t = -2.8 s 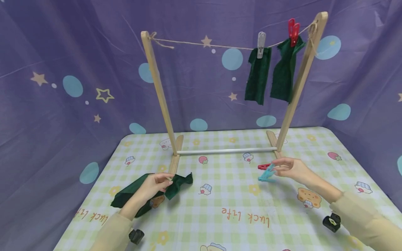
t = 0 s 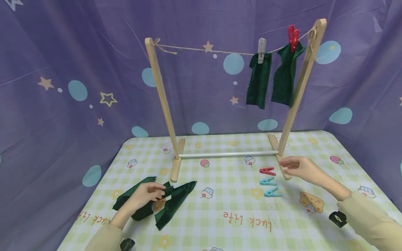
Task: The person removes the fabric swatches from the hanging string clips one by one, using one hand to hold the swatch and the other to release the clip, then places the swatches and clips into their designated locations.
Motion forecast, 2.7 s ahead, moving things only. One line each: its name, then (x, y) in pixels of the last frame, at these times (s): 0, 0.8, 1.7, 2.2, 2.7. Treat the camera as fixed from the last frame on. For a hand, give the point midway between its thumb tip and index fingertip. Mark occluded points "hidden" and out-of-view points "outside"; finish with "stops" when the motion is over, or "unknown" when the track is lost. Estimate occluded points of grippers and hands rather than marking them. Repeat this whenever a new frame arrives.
left hand: (160, 189) (189, 156) (219, 118) (230, 103) (238, 97)
right hand: (276, 167) (272, 125) (268, 78) (268, 59) (266, 44)

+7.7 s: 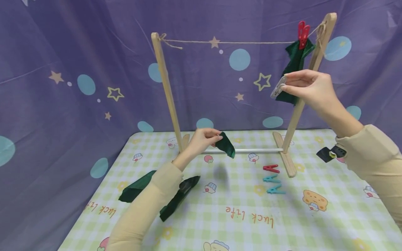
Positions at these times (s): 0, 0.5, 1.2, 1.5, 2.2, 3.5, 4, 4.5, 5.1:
dark green fabric swatch: (225, 145) (216, 154) (209, 169) (205, 178) (200, 184) (197, 191) stops
gray clothespin: (278, 88) (276, 116) (272, 146) (271, 158) (270, 178) (275, 198) (275, 198) stops
left hand: (218, 136) (209, 145) (201, 161) (198, 170) (190, 183) (183, 198) (181, 202) (180, 203) (178, 192)
right hand: (279, 83) (274, 114) (272, 142) (270, 155) (272, 174) (277, 195) (279, 196) (277, 199) (281, 190)

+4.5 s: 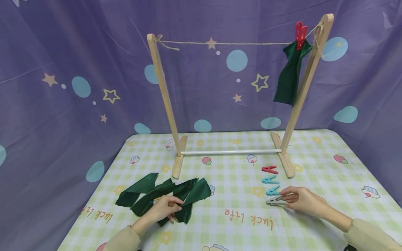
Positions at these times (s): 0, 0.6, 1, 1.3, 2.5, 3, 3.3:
left hand: (179, 207) (176, 195) (183, 179) (192, 167) (233, 125) (249, 109) (257, 101)
right hand: (277, 201) (280, 192) (283, 168) (287, 151) (305, 84) (310, 56) (309, 43)

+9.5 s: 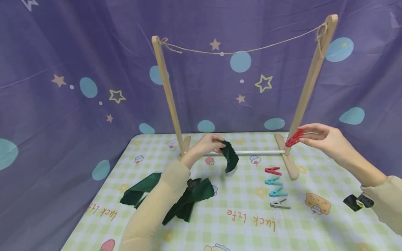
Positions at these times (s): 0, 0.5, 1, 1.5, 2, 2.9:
dark green fabric swatch: (231, 156) (231, 163) (229, 181) (224, 190) (221, 197) (219, 206)
red clothespin: (294, 138) (285, 165) (280, 183) (281, 197) (281, 208) (282, 216)
left hand: (222, 144) (221, 152) (216, 173) (206, 190) (201, 201) (191, 212)
right hand: (293, 134) (286, 163) (282, 182) (284, 197) (282, 208) (282, 217)

